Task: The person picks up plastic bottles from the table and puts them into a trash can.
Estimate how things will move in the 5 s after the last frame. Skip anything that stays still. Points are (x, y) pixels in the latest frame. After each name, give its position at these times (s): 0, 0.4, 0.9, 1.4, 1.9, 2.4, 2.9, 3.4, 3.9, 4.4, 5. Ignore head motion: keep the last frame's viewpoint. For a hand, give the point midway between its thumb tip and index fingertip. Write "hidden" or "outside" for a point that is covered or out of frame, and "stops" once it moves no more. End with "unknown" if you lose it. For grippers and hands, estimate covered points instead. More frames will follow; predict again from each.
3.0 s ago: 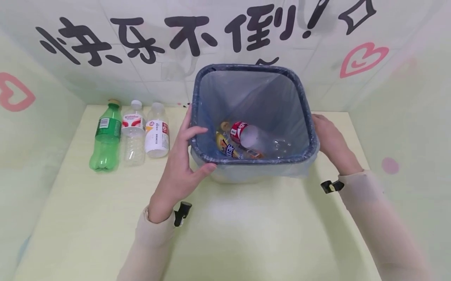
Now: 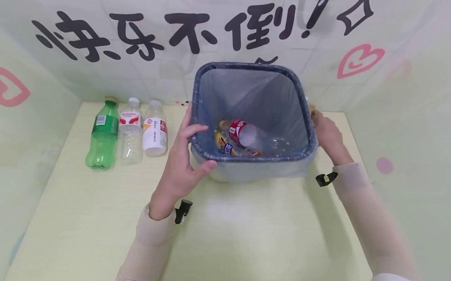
gold and red labeled bottle: (311, 112) (317, 113) (325, 98) (333, 80) (339, 67) (332, 40) (313, 34) (291, 36) (260, 78) (245, 113) (245, 113)
right hand: (303, 116) (310, 113) (321, 98) (329, 82) (333, 73) (330, 47) (311, 41) (285, 43) (278, 63) (285, 63) (292, 67)

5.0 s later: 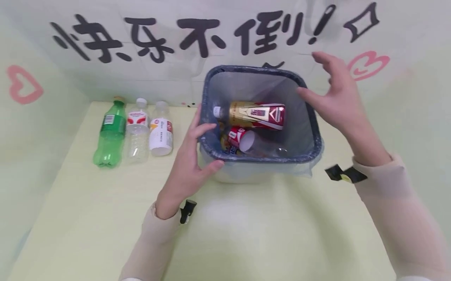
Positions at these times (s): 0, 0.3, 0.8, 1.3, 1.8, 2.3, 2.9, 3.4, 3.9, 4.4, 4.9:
wide bottle with white label: (161, 130) (161, 130) (161, 130) (161, 130) (162, 127) (162, 126) (164, 124) (164, 123) (164, 119) (150, 98) (148, 81)
left hand: (211, 141) (197, 144) (147, 124) (151, 125) (156, 124) (158, 126) (160, 128) (159, 127) (156, 119) (139, 105) (133, 89)
right hand: (300, 72) (304, 76) (310, 79) (315, 81) (311, 88) (307, 100) (303, 113) (301, 120) (297, 126) stops

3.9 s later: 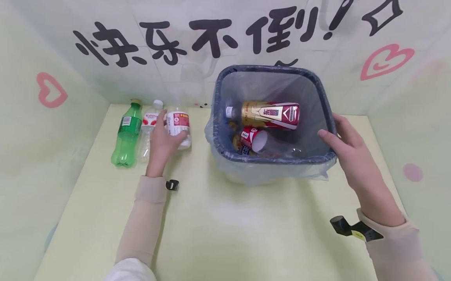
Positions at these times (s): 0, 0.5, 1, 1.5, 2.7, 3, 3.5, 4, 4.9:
wide bottle with white label: (178, 121) (164, 100) (163, 82) (173, 59) (235, 80) (239, 96) (245, 147) stops
left hand: (169, 121) (154, 106) (149, 90) (149, 60) (232, 94) (234, 103) (219, 81) (171, 76) (140, 94)

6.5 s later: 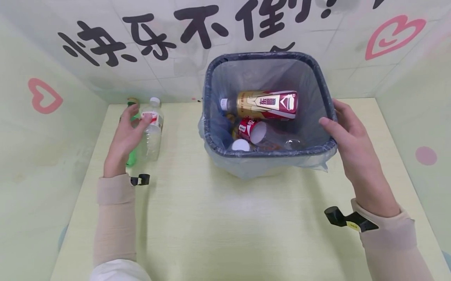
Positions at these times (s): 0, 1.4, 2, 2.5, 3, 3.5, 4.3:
clear water bottle with red and white label: (152, 129) (166, 125) (156, 101) (151, 79) (179, 38) (202, 30) (260, 39)
left hand: (138, 110) (156, 121) (147, 102) (140, 86) (156, 43) (174, 30) (241, 37)

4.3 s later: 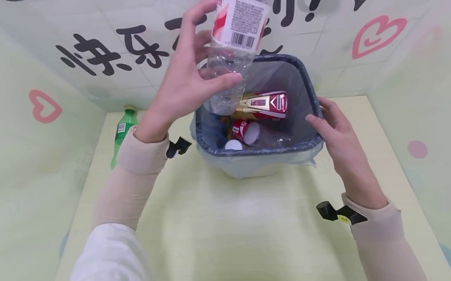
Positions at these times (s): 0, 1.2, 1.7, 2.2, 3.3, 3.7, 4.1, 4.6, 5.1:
clear water bottle with red and white label: (233, 45) hidden (233, 105) stops

